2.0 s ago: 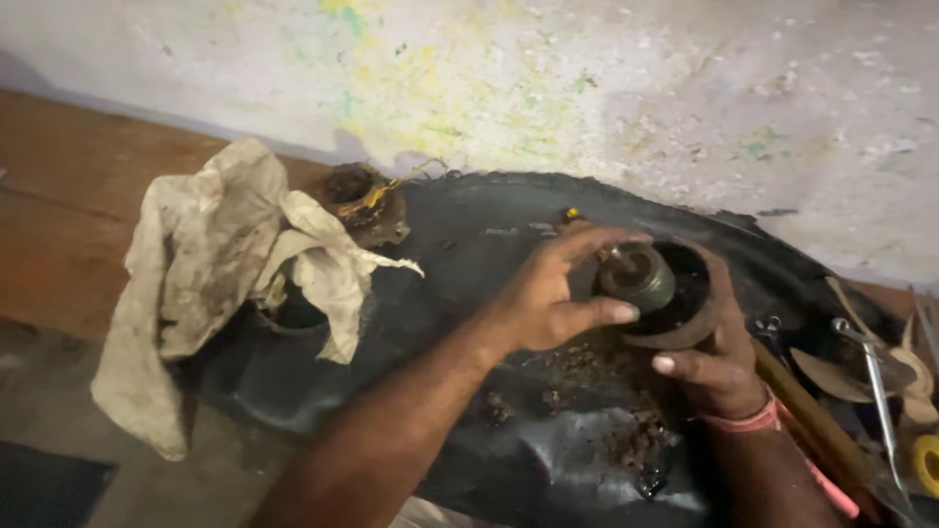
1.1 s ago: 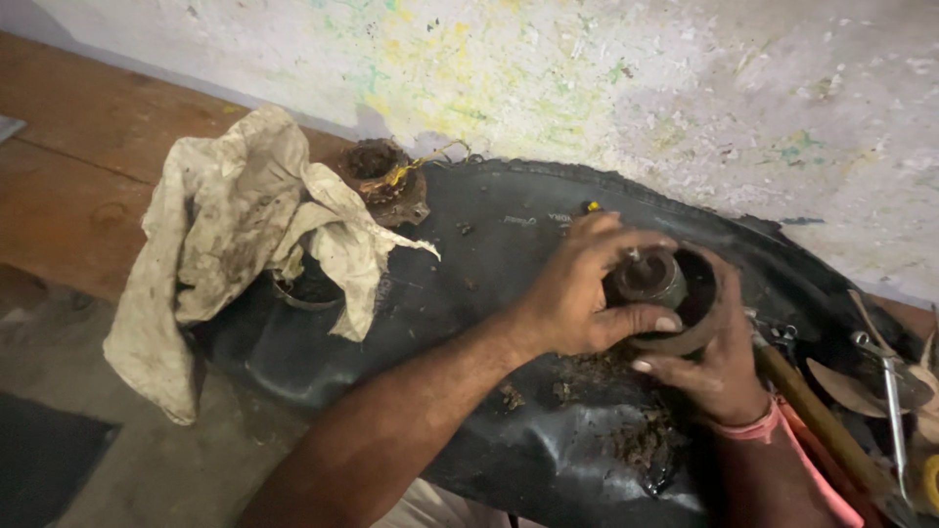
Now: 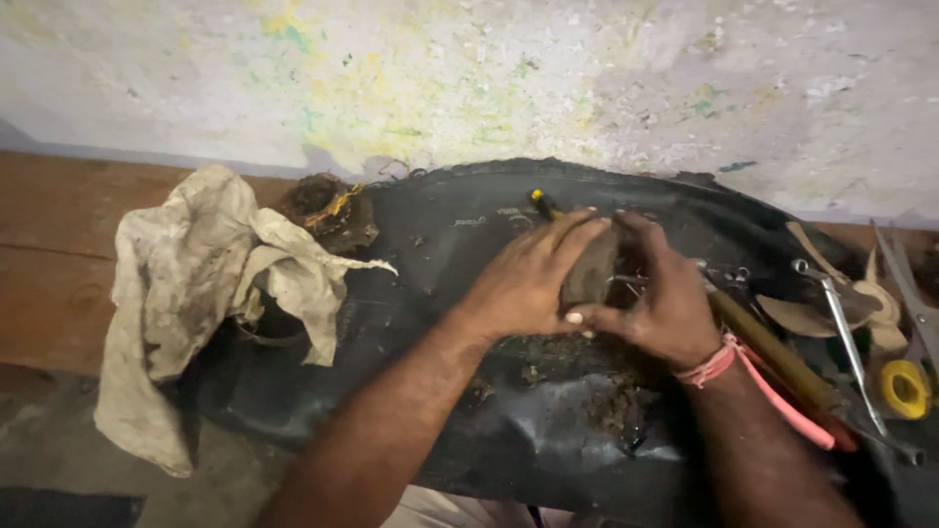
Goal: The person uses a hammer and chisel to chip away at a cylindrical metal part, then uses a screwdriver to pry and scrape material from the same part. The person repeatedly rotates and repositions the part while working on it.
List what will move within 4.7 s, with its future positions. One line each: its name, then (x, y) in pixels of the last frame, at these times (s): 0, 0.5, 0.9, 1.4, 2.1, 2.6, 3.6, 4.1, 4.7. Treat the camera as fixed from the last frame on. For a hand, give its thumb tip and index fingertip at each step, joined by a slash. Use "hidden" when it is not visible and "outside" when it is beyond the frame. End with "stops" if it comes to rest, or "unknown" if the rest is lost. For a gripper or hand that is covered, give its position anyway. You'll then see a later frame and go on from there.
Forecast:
rusty cylindrical motor housing with rotor: (593, 273) (575, 253) (569, 248) (574, 247) (576, 252) (575, 252) (574, 258) (579, 263) (572, 258)
wooden-handled hammer: (763, 345) (742, 319) (766, 273) (712, 300) (775, 287) outside (906, 273) (821, 282) (884, 277)
left hand: (598, 332)/(599, 218) (593, 307)/(565, 197) (592, 300)/(562, 190) (592, 302)/(562, 194) (599, 303)/(569, 192) (595, 309)/(566, 199) (592, 312)/(563, 201) (599, 316)/(571, 203) (589, 313)/(562, 199)
right hand: (575, 318)/(622, 216) (730, 349)/(765, 324) (768, 328)/(789, 270) (699, 338)/(707, 338) (756, 313)/(752, 330) (934, 306)/(891, 292) (861, 300)/(828, 312) (803, 321)/(782, 317) (858, 309)/(798, 326)

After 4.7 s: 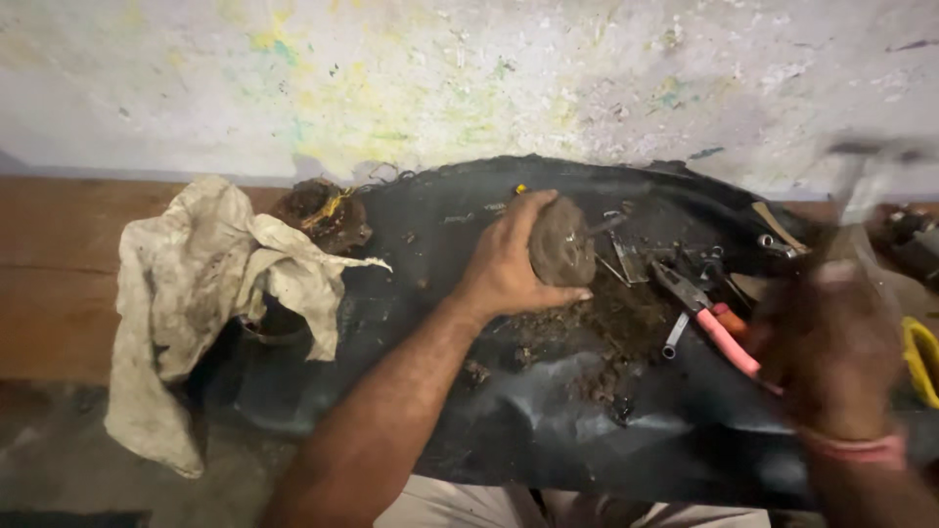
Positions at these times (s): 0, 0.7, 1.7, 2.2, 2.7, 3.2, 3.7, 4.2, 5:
rusty cylindrical motor housing with rotor: (562, 245) (564, 243) (561, 238) (563, 239) (564, 241) (564, 240) (536, 213) (547, 222) (560, 225)
wooden-handled hammer: (848, 242) (874, 303) hidden hidden hidden hidden (682, 284) (719, 287) (719, 287)
left hand: (582, 296)/(549, 190) (585, 295)/(554, 190) (583, 290)/(550, 186) (584, 293)/(556, 192) (586, 294)/(558, 190) (586, 291)/(557, 189) (563, 246)/(525, 164) (528, 201)/(528, 194) (538, 192)/(528, 220)
right hand: (827, 274)/(777, 295) (872, 267)/(820, 271) (886, 287)/(839, 302) (739, 315)/(752, 300) (869, 299)/(820, 308) (785, 289)/(766, 296) (682, 306)/(688, 303) (543, 277)/(562, 245) (625, 175)/(587, 224)

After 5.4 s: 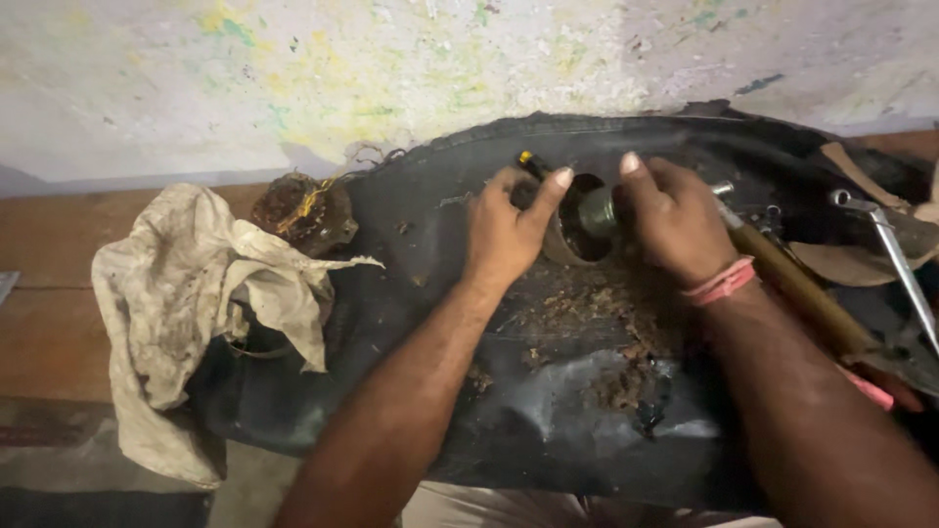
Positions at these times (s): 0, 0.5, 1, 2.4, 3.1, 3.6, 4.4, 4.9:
rusty cylindrical motor housing with rotor: (584, 219) (576, 208) (570, 199) (567, 173) (546, 182) (554, 193) (551, 193) (563, 215)
left hand: (565, 179)/(538, 186) (546, 171)/(552, 161) (531, 153)/(551, 165) (533, 172)/(519, 131) (524, 187)/(525, 120) (524, 170)/(554, 145) (528, 176)/(547, 139) (535, 165)/(565, 192)
right hand: (631, 163)/(623, 187) (625, 156)/(611, 181) (615, 161)/(607, 170) (581, 222)/(607, 164) (547, 235)/(587, 173) (561, 226)/(595, 194) (543, 238)/(586, 187) (583, 193)/(603, 198)

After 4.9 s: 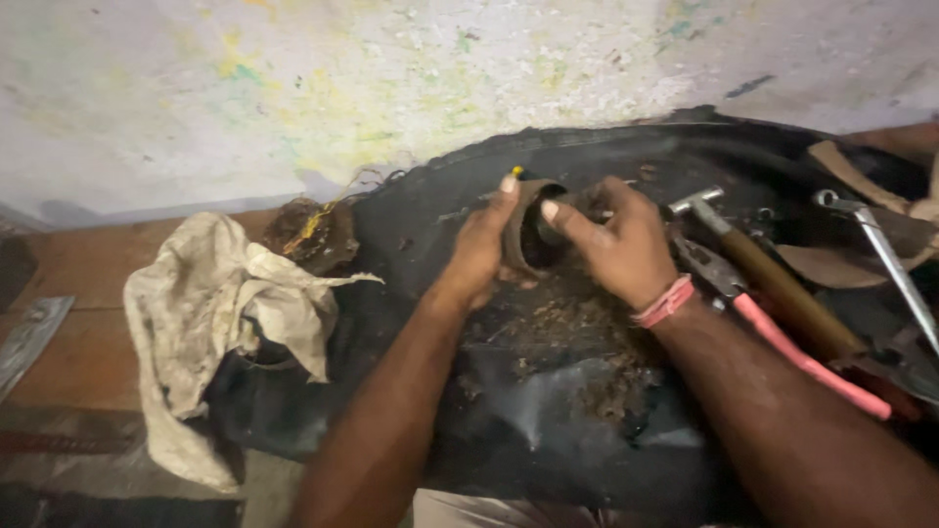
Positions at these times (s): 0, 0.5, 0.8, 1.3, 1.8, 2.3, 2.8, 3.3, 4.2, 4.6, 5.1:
rusty cylindrical motor housing with rotor: (538, 229) (552, 224) (549, 229) (553, 226) (558, 229) (561, 224) (549, 228) (553, 230) (547, 228) (558, 236) (552, 227)
left hand: (507, 182)/(544, 206) (528, 179)/(534, 175) (531, 181)/(538, 175) (538, 189)/(542, 177) (549, 194)/(547, 175) (554, 195)/(552, 174) (530, 199)/(539, 182) (547, 197)/(544, 168) (547, 201)/(545, 191) (561, 206)/(551, 186) (547, 208)/(535, 162)
right hand: (551, 208)/(575, 211) (575, 181)/(602, 167) (544, 167)/(570, 185) (552, 176)/(560, 180) (564, 181)/(575, 188) (574, 186)/(588, 194) (572, 211)/(601, 203) (574, 251)/(561, 201) (563, 172)/(575, 192) (569, 191)/(583, 198) (577, 264)/(585, 214)

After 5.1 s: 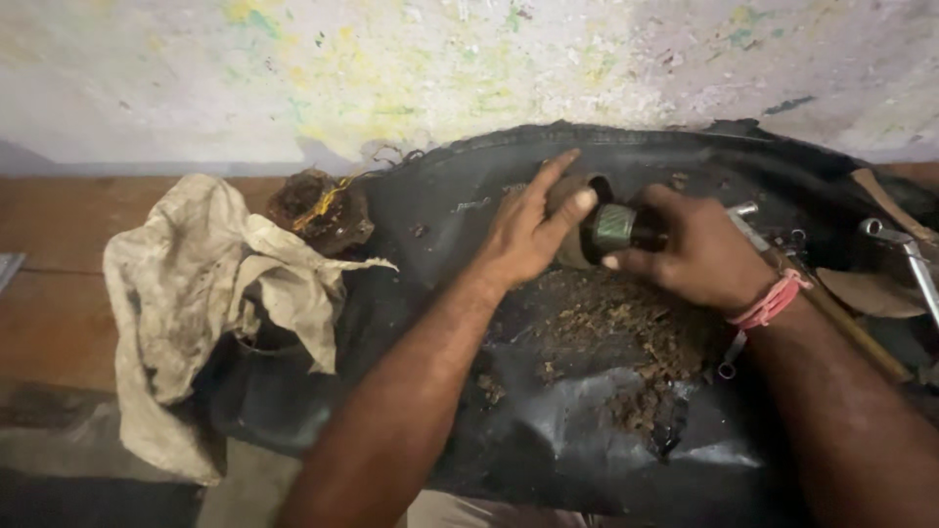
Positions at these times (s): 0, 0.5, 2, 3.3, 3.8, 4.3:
left hand: (595, 202)/(577, 152) (598, 289)/(583, 156) (582, 288)/(570, 173) (585, 297)/(574, 185) (591, 294)/(580, 180) (578, 285)/(565, 187)
right hand: (615, 264)/(626, 213) (627, 247)/(613, 194) (617, 254)/(621, 201) (612, 271)/(601, 215) (610, 245)/(608, 188) (606, 225)/(608, 186)

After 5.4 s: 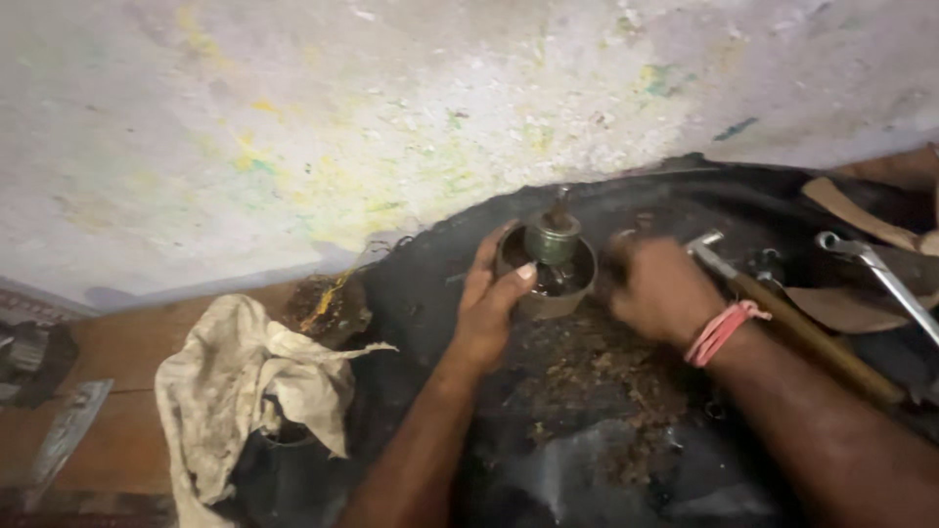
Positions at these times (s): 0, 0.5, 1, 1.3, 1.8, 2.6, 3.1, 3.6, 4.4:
yellow and black screwdriver: hidden (612, 161) (687, 302) (675, 325) (662, 338) (681, 319) (625, 371) (695, 313) (695, 280)
left hand: (527, 271)/(522, 226) (508, 259)/(512, 224) (518, 266)/(510, 218) (510, 263)/(508, 216) (516, 264)/(515, 218) (527, 267)/(520, 224) (529, 263)/(530, 230) (516, 266)/(515, 221) (533, 273)/(524, 221)
right hand: (596, 272)/(600, 249) (636, 223)/(641, 172) (567, 288)/(577, 280) (569, 304)/(568, 286) (568, 302)/(567, 291) (563, 300)/(566, 282) (570, 308)/(556, 288) (588, 293)/(580, 282) (585, 282)/(585, 281)

